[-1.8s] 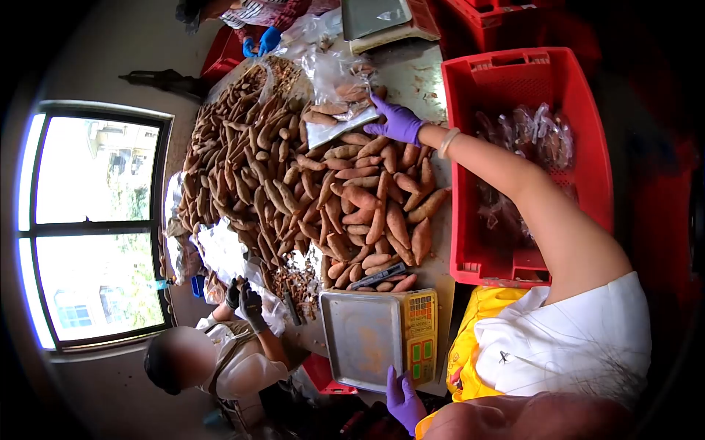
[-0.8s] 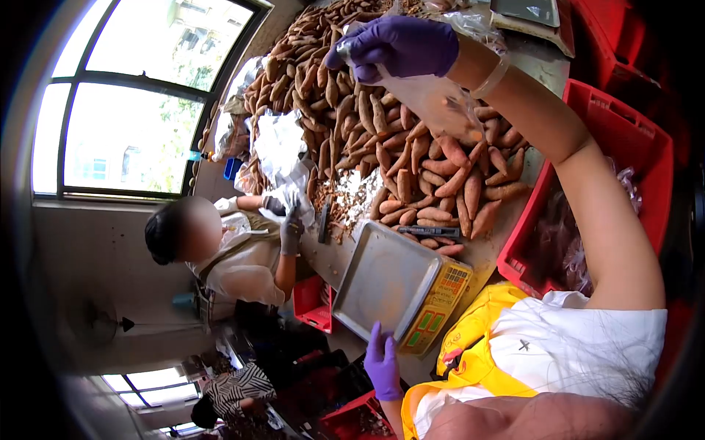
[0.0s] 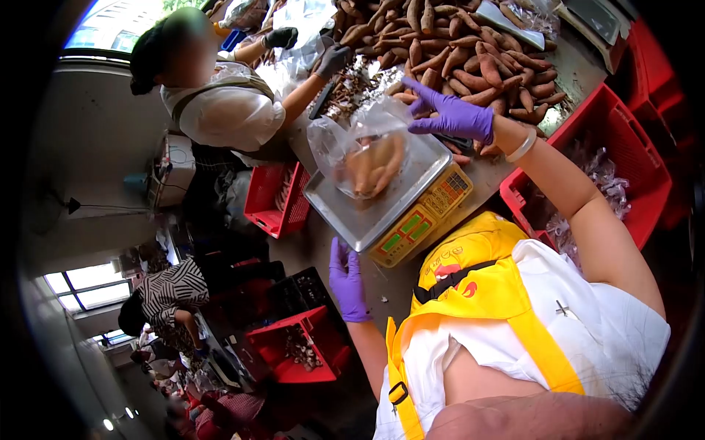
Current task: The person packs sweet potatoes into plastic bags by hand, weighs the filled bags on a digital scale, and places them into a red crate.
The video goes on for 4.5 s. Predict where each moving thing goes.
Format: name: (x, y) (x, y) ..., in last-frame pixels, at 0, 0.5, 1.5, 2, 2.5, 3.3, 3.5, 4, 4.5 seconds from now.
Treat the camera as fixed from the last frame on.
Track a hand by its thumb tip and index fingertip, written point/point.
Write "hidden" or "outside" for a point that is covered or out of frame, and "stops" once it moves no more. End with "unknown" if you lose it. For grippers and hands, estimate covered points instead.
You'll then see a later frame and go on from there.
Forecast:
clear plastic bag of sweet potatoes: (369, 157) (369, 157) (382, 187) (385, 194) (382, 193) (388, 196) (391, 191) (386, 202) (405, 210)
left hand: (353, 253)/(335, 239) (332, 198)/(301, 185) (352, 180)/(301, 162) (380, 171)/(332, 134) (321, 195)/(334, 169) (341, 202)/(348, 196) (330, 192)/(328, 176) (374, 191)/(372, 175) (367, 160)/(365, 150)
right hand: (410, 132)/(406, 87) (393, 135)/(399, 85) (420, 182)/(389, 177) (399, 188)/(369, 184) (370, 165)/(345, 166) (420, 189)/(422, 185) (431, 194)/(431, 189) (361, 195)/(348, 180) (415, 214)/(403, 182)

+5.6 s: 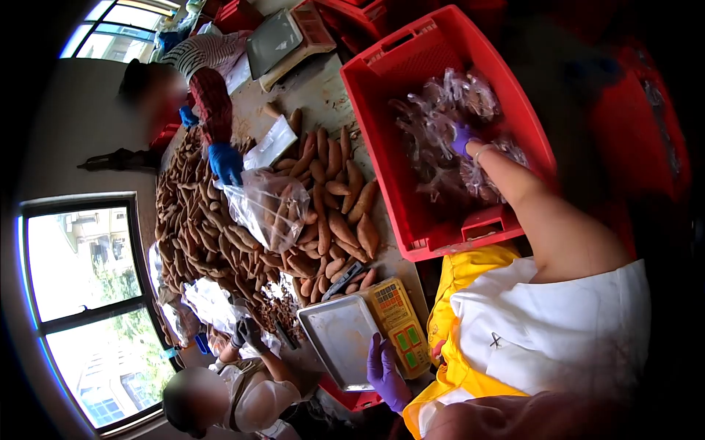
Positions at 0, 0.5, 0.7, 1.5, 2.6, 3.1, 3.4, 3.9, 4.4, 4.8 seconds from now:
clear plastic bag of sweet potatoes: (272, 209) (272, 209) (266, 211) (315, 355) (341, 354) stops
left hand: (387, 350)/(376, 340) (398, 363)/(388, 355) (408, 376)/(398, 369) (372, 391)/(358, 386) (401, 380)/(390, 375) (409, 360)/(398, 351) (413, 352)/(405, 342) (422, 337)/(416, 324) (444, 279)/(443, 267) (452, 234)/(447, 221)
right hand: (448, 139)/(453, 119) (258, 197)/(257, 148) (236, 200)/(246, 158) (262, 361)/(261, 364) (345, 313)/(327, 302) (398, 276)/(386, 268) (399, 265)/(380, 260) (412, 262)/(408, 256) (536, 224)/(538, 219) (537, 225)/(542, 222)

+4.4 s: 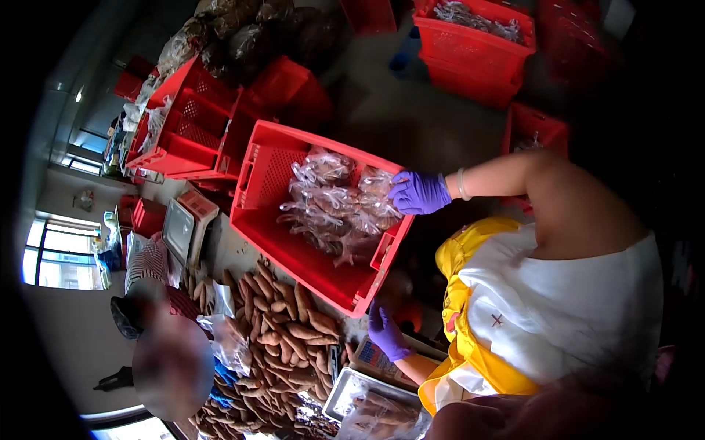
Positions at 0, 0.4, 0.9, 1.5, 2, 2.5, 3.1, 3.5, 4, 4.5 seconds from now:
clear plastic bag of sweet potatoes: (380, 418) (380, 418) (380, 418) (380, 418) (380, 418) (380, 418) (378, 417) (383, 439) (390, 432) (394, 413)
left hand: (383, 308)/(377, 301) (363, 275)/(354, 269) (363, 280)/(354, 271) (364, 272)/(349, 268) (361, 278)/(342, 276) (442, 407)/(434, 414) outside outside outside (334, 439)/(322, 439)
right hand: (404, 212)/(403, 207) (404, 211)/(407, 205) (404, 214)/(409, 207) (405, 211)/(406, 205) (395, 220)/(369, 211) (350, 371)/(311, 367) outside outside outside (368, 430)/(373, 427)

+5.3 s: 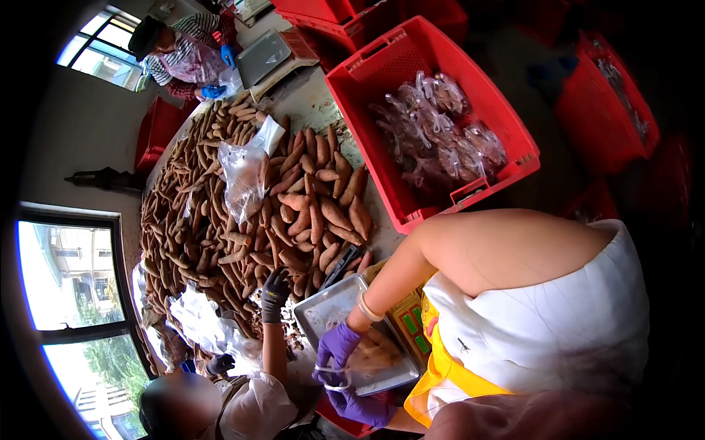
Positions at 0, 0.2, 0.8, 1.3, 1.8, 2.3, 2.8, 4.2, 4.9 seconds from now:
clear plastic bag of sweet potatoes: (369, 354) (371, 353) (364, 320) (447, 111) (448, 105) hidden hidden hidden hidden
clear plastic bag of sweet potatoes: (245, 179) (245, 179) (245, 179) (245, 179) (245, 179) (245, 179) (237, 198) (343, 371) (351, 351)
stubby brown sweet potato: hidden hidden hidden hidden hidden hidden hidden (347, 352) (349, 333)
left hand: (287, 287)/(287, 280) (273, 268)/(271, 259) (288, 295)/(277, 285) (334, 325)/(325, 315) (338, 325)/(333, 317) (347, 333)/(339, 324) (370, 374)/(358, 367) (378, 400)/(348, 418) (362, 387)/(365, 382)
right hand: (338, 374)/(318, 378) (338, 367)/(333, 367) (350, 291)/(345, 281) (453, 98)/(456, 104) (453, 105)/(461, 105) (341, 141)/(330, 117) (214, 204)/(217, 197) (328, 341)/(314, 337) (370, 331)/(354, 334)

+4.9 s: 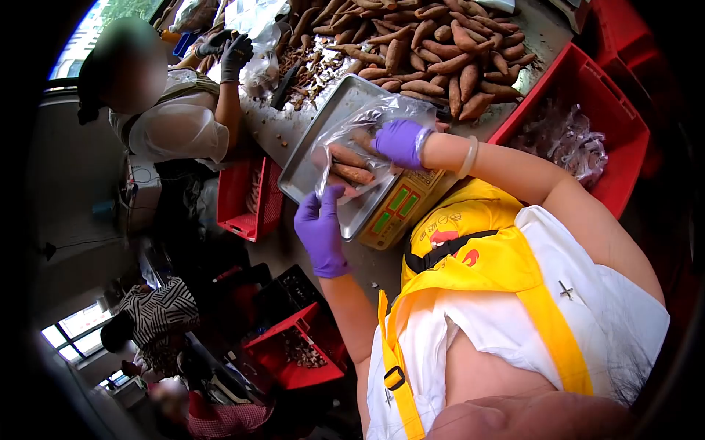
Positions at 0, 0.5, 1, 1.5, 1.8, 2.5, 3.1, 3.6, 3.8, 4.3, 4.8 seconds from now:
clear plastic bag of sweet potatoes: (361, 154) (363, 150) (350, 154) (374, 129) (369, 119) (355, 126) (337, 159) (344, 154) (344, 154) (341, 155) (335, 161)
stubby brown sweet potato: (372, 143) (366, 144) (333, 140) (399, 43) (394, 54) stops
long reddish sweet potato: hidden hidden hidden hidden (396, 25) outside (341, 164) (350, 163) (350, 163) (350, 163) (342, 157)
left hand: (330, 189)/(334, 189) (293, 174)/(312, 148) (269, 184)/(300, 152) (282, 182)/(294, 156) (286, 168)/(293, 153) (280, 165)/(294, 146) (299, 179)/(293, 159) (295, 218)/(265, 211) (327, 193)/(269, 192) (299, 204)/(304, 188) (285, 210)/(289, 188)
right hand: (393, 162)/(377, 148) (389, 148)/(385, 135) (331, 148)/(317, 130) (415, 49)/(405, 41) (411, 15)/(407, 10) outside (347, 176)/(324, 164) (424, 116)/(428, 69) (407, 137)/(422, 78) (370, 154)/(347, 144) (367, 130)/(356, 114)

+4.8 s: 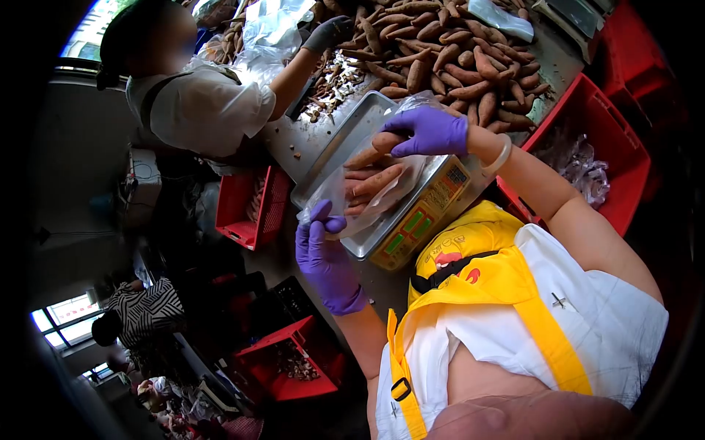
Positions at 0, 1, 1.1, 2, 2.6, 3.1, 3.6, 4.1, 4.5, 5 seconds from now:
clear plastic bag of sweet potatoes: (369, 181) (311, 405) (316, 408) (364, 209) (372, 188) (382, 202) (378, 214) (381, 216) (389, 217) (380, 208)
long reddish sweet potato: (378, 179) hidden hidden (364, 185) (380, 189) (387, 191) hidden hidden hidden hidden
small oval sweet potato: (388, 141) (383, 155) (383, 155) (422, 126) hidden hidden hidden hidden hidden hidden
left hand: (313, 227)/(317, 204) outside outside (263, 300)/(268, 253) (318, 267)/(278, 258) (318, 252)/(324, 240) (309, 230)/(316, 220) (323, 198)/(324, 180) (319, 203)/(319, 187) (326, 204)/(326, 192)
right hand: (396, 152)/(385, 134) (434, 97)/(438, 64) (434, 96)/(437, 64) (415, 136)/(413, 119) (489, 46)/(487, 23) (450, 113)/(443, 80) (389, 190)/(359, 183) (353, 191)/(316, 171) (339, 213)/(314, 204) (410, 205)/(413, 196)

